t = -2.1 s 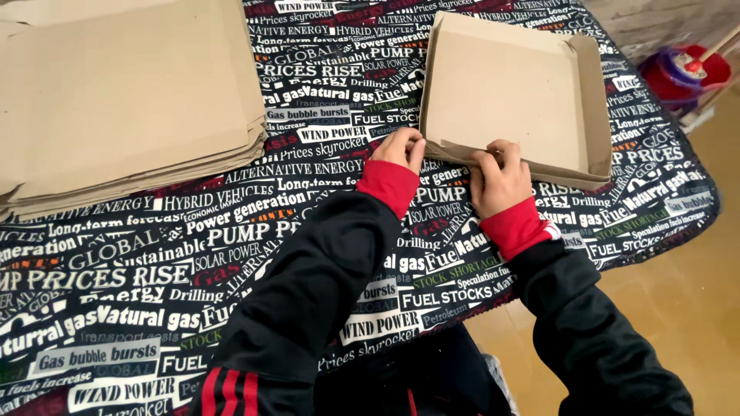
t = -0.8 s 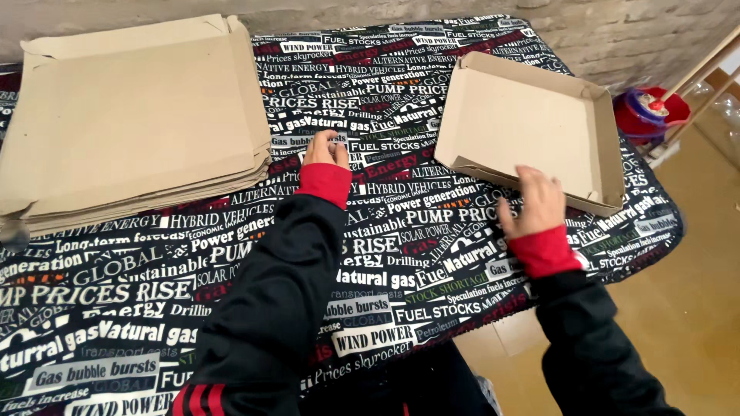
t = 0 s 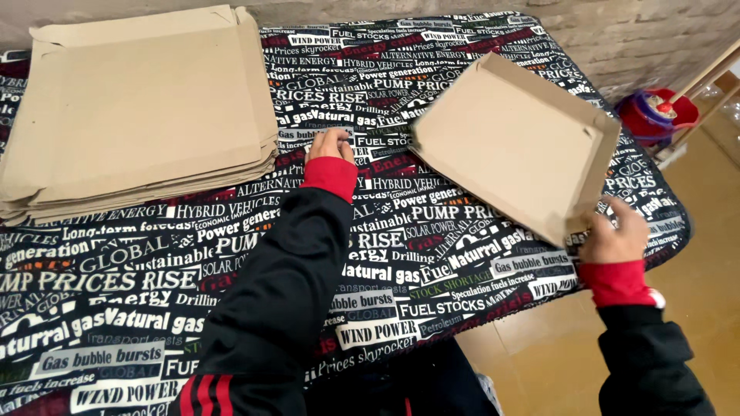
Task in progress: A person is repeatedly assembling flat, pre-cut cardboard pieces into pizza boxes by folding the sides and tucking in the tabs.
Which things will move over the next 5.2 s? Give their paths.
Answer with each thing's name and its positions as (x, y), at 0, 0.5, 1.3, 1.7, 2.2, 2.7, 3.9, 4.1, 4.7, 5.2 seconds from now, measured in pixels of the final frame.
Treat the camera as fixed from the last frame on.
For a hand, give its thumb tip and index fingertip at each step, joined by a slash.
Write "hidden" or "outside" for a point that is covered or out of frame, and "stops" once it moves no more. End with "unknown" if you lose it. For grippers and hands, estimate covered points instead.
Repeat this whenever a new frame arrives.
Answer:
brown cardboard pizza box lid: (515, 147) (544, 135) (491, 132) (490, 134) (497, 133) (495, 135) (490, 132) (492, 134) (552, 99) (592, 126)
brown cardboard pizza box base: hidden hidden hidden hidden hidden hidden hidden hidden (464, 132) (482, 195)
left hand: (343, 144)/(345, 137) (351, 147)/(353, 142) (398, 180)/(401, 177) (392, 195)/(397, 178) (408, 199)/(425, 174) (399, 185)/(401, 174) (414, 177)/(408, 162) (416, 180)/(406, 161) (431, 189)/(416, 162) (465, 207)/(455, 182)
right hand: (586, 225)/(571, 226) (497, 189)/(496, 178) (460, 191)/(451, 184) (455, 196)/(452, 178) (455, 199)/(454, 193) (455, 191)/(459, 191) (438, 181)/(444, 172) (427, 185)/(420, 167) (571, 57)/(585, 54) (686, 175)/(733, 166)

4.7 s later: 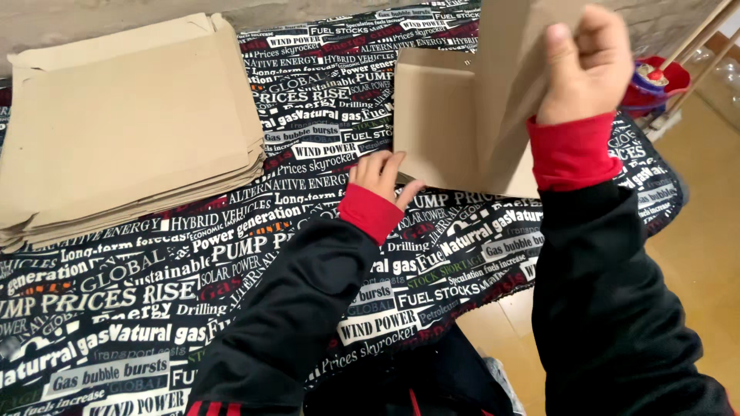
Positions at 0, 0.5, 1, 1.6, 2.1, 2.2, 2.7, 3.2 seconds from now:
brown cardboard pizza box lid: (526, 81) (571, 103) (534, 125) (506, 130) (494, 115) stops
brown cardboard pizza box base: (445, 121) (469, 183) stops
left hand: (418, 181)/(401, 156) (453, 196)/(441, 173) (441, 178)/(435, 159) (411, 177)/(410, 152) (418, 160)/(416, 141) (416, 163)/(417, 151) (417, 159)/(420, 151) (403, 155)/(416, 148)
right hand: (540, 37)/(553, 32) (669, 144)/(715, 131) (649, 176)/(667, 155) (628, 195)/(634, 195) (595, 181)/(603, 179) (592, 183)/(593, 179) (587, 189)/(585, 183) (585, 198)/(584, 185)

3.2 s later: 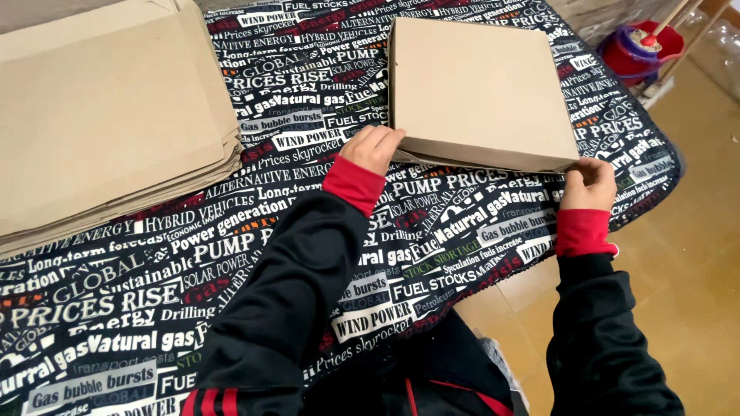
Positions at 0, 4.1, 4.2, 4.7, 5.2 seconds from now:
pre-cut brown cardboard box blank: hidden (81, 104) (99, 95) (351, 88) (401, 69)
left hand: (387, 140)/(401, 132) (71, 184)/(64, 180) (96, 182)/(92, 181) (325, 155)/(334, 156) (334, 144)/(317, 121)

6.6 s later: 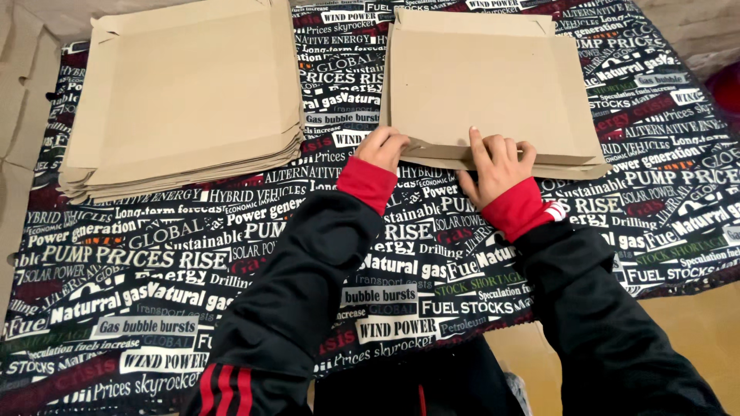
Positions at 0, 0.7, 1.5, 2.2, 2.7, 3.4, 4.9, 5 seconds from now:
pre-cut brown cardboard box blank: (488, 90) (489, 87) (502, 87) (487, 93) (523, 89) stops
left hand: (405, 146)/(408, 145) (383, 155)/(386, 150) (414, 143)/(410, 141) (343, 117)/(346, 106) (355, 123)/(356, 114) (419, 161)/(420, 138) (418, 148)/(416, 147) (421, 147)/(419, 145)
right hand: (461, 173)/(473, 131) (463, 158)/(451, 146) (466, 156)/(455, 133) (564, 155)/(564, 139) (541, 171)/(534, 159) (474, 158)/(468, 144) (475, 153)/(476, 156) (475, 151)/(476, 155)

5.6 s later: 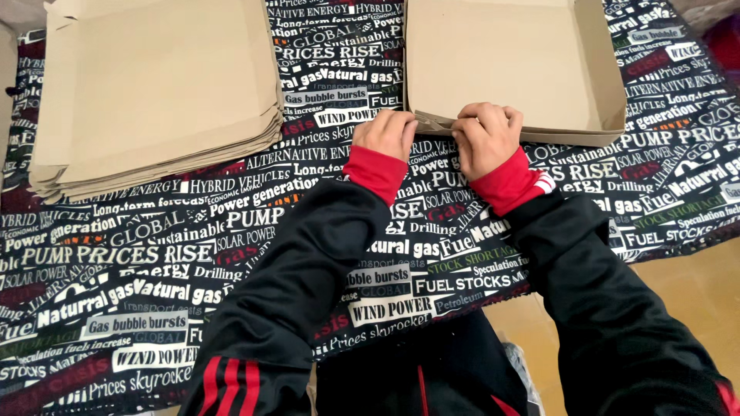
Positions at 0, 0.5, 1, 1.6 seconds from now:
pre-cut brown cardboard box blank: (511, 60) (510, 65) (496, 59) (526, 43)
left hand: (415, 123)/(411, 119) (407, 119)/(411, 112) (339, 100)/(343, 92) (353, 107)/(355, 100)
right hand: (453, 129)/(457, 132) (452, 134)/(449, 126) (544, 144)/(535, 145) (473, 108)/(474, 87)

